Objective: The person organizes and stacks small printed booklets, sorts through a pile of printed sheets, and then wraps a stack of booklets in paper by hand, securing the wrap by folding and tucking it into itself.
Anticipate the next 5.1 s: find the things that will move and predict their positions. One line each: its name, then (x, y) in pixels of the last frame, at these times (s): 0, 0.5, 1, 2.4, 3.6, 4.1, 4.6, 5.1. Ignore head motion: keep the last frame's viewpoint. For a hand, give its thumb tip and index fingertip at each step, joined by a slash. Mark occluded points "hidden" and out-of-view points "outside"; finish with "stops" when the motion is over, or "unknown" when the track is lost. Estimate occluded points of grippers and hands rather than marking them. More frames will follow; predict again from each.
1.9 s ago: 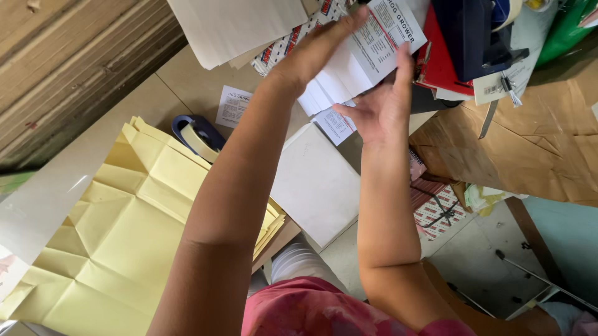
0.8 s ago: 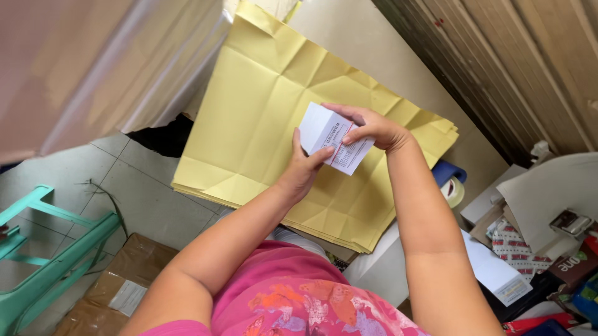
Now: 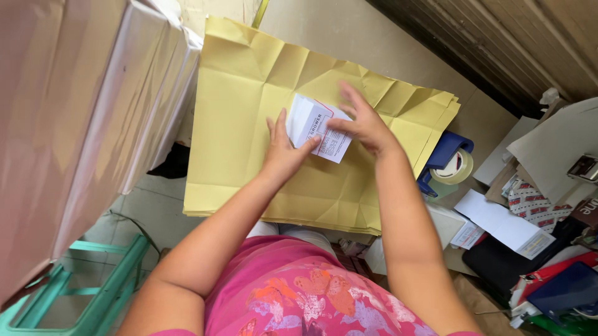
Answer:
red-banded bundle of printed booklets: (316, 127) (324, 113) stops
red-banded bundle of printed booklets: (326, 133) (306, 173) (307, 155) (319, 154) stops
loose printed sheets: hidden hidden hidden (493, 238) (476, 268) (475, 312) outside outside
left hand: (320, 140)/(284, 110) (291, 189)/(282, 169) (295, 148)/(284, 121) (427, 178)/(421, 165) (473, 224)/(491, 213) (474, 328)/(474, 308) outside/(459, 320) outside
right hand: (323, 128)/(343, 83) (312, 180)/(321, 164) (311, 149)/(319, 146) (466, 236)/(467, 242) (462, 268)/(468, 266) (497, 323)/(509, 312) outside outside

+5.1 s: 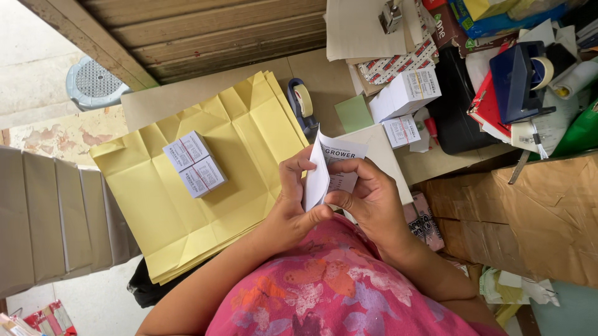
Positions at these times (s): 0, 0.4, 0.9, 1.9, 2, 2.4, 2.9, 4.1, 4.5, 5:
loose printed sheets: (331, 170) (324, 168) (317, 168) (310, 157) (307, 155) (301, 143) (303, 146) (338, 162) (342, 160) (338, 163)
left hand: (326, 206)/(309, 168) (329, 206)/(307, 167) (321, 204)/(299, 168) (316, 195)/(294, 162) (312, 188)/(291, 158) (304, 177)/(283, 146) (309, 181)/(286, 150) (330, 191)/(322, 158) stops
right hand: (327, 193)/(330, 168) (328, 188)/(327, 168) (320, 191)/(316, 166) (314, 182)/(316, 164) (312, 179)/(313, 164) (318, 156)/(332, 115) (307, 172)/(309, 158) (340, 184)/(340, 179) (351, 178)/(373, 160) (341, 180)/(367, 161)

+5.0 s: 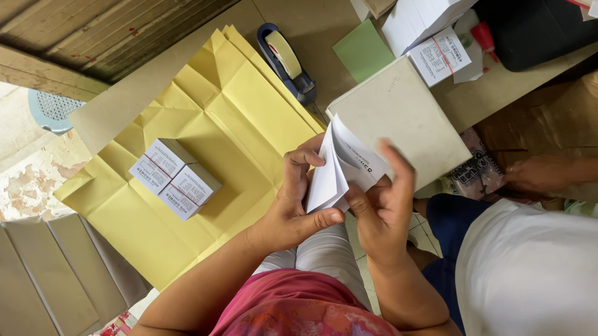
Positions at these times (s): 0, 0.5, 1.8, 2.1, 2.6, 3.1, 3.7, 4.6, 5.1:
loose printed sheets: (342, 164) (347, 168) (96, 249) (146, 236) (255, 192) (284, 206) (310, 145) (351, 64) (322, 71)
left hand: (338, 213)/(318, 164) (345, 223)/(325, 169) (68, 285)/(88, 237) (161, 246)/(125, 220) (256, 205)/(239, 160) (271, 198)/(271, 173) (280, 182)/(267, 162) (280, 181)/(287, 170) (273, 156)/(280, 149)
right hand: (353, 186)/(386, 148) (354, 202)/(359, 181) (109, 295)/(126, 236) (143, 270)/(104, 185) (246, 130)/(254, 124) (259, 148)/(253, 160) (317, 137)/(316, 129) (354, 71)/(366, 46) (463, 10)/(464, 35)

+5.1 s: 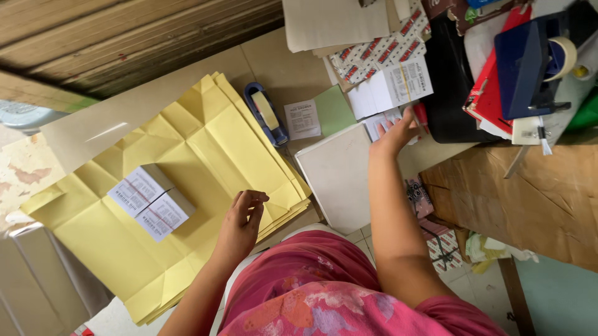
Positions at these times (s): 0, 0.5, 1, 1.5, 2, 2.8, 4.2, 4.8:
yellow-banded bundle of printed booklets: (404, 82) (400, 88) (409, 121) (368, 163) (248, 228) (180, 172) (196, 239) (196, 239)
yellow-banded bundle of printed booklets: (376, 94) (375, 97) (388, 97) (330, 143) (215, 259) (197, 250) (185, 252) (226, 193)
left hand: (259, 207)/(266, 202) (298, 176)/(304, 171) (347, 116)/(337, 115) (346, 153)/(313, 139) (217, 260)/(205, 267) (202, 252)/(196, 250) (198, 262)/(192, 241) (233, 212)/(208, 181)
right hand: (412, 105)/(412, 117) (413, 78)/(400, 89) (429, 127)/(409, 115) (387, 152)/(363, 135) (252, 229)/(238, 215) (171, 179)/(163, 164) (215, 222)/(199, 209) (238, 207)/(244, 160)

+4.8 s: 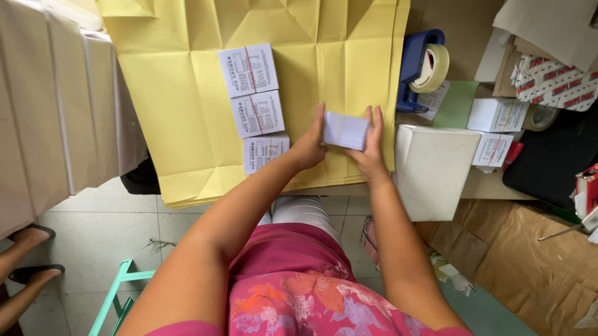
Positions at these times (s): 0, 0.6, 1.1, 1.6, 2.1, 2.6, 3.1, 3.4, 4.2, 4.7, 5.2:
yellow-banded bundle of printed booklets: (265, 153) (265, 153) (263, 152) (259, 149) (254, 147) (256, 150) (256, 150) (256, 150) (256, 150) (256, 150) hidden
yellow-banded bundle of printed booklets: (345, 131) (322, 152) (305, 144) stops
red-banded bundle of printed booklets: (492, 149) (492, 149) (492, 149) (492, 149) (492, 149) (492, 149) (506, 143) (521, 152) (430, 144) (294, 65) (291, 63)
yellow-banded bundle of printed booklets: (497, 115) (497, 115) (497, 115) (497, 115) (497, 115) (497, 115) (514, 108) (520, 115) (364, 163) (256, 193) (255, 163)
left hand: (326, 150)/(321, 105) (246, 140)/(234, 124) (257, 157)/(235, 136) (258, 152)/(236, 135) (301, 149)/(294, 118) (466, 135)/(456, 119) (504, 106)/(475, 96) (511, 112)/(485, 101) (352, 185)/(348, 145) (269, 223)/(243, 190) (267, 192)/(242, 167)
right hand: (339, 149)/(378, 107) (333, 158)/(331, 137) (314, 135)/(321, 139) (311, 146)/(321, 141) (378, 135)/(385, 120) (489, 157)/(483, 162) (519, 144)/(493, 144) (533, 153)/(518, 150) (449, 169)/(449, 114) (301, 56)/(293, 37) (312, 49)/(325, 24)

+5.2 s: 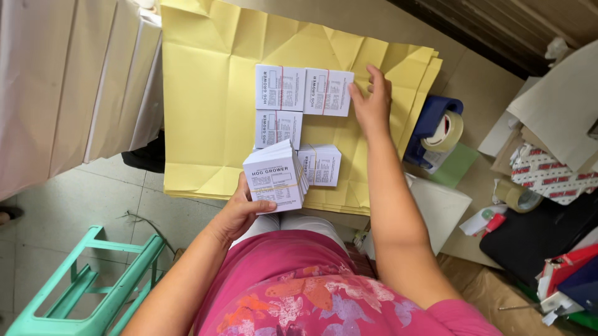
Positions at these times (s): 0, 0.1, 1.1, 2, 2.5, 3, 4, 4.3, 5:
yellow-banded bundle of printed booklets: hidden hidden (273, 172) (270, 174) (274, 166) (274, 165) (263, 172) (212, 189) (335, 179)
yellow-banded bundle of printed booklets: (276, 178) (278, 174) (308, 213) (329, 191) (318, 173) (318, 170) (308, 177) (275, 170) (279, 167)
left hand: (279, 208)/(260, 177) (284, 202)/(264, 173) (272, 175)/(256, 164) (267, 178)/(254, 162) (270, 161)/(259, 149) (271, 159)/(253, 144) (273, 175)/(257, 169) (214, 193)/(202, 181) (275, 173)/(251, 154)
right hand: (351, 86)/(369, 68) (352, 100)/(359, 89) (331, 222)/(316, 187) (339, 196)/(345, 168) (319, 167)/(326, 163) (322, 167)/(329, 159) (308, 181)/(324, 172) (281, 171)/(294, 165) (345, 182)/(353, 167)

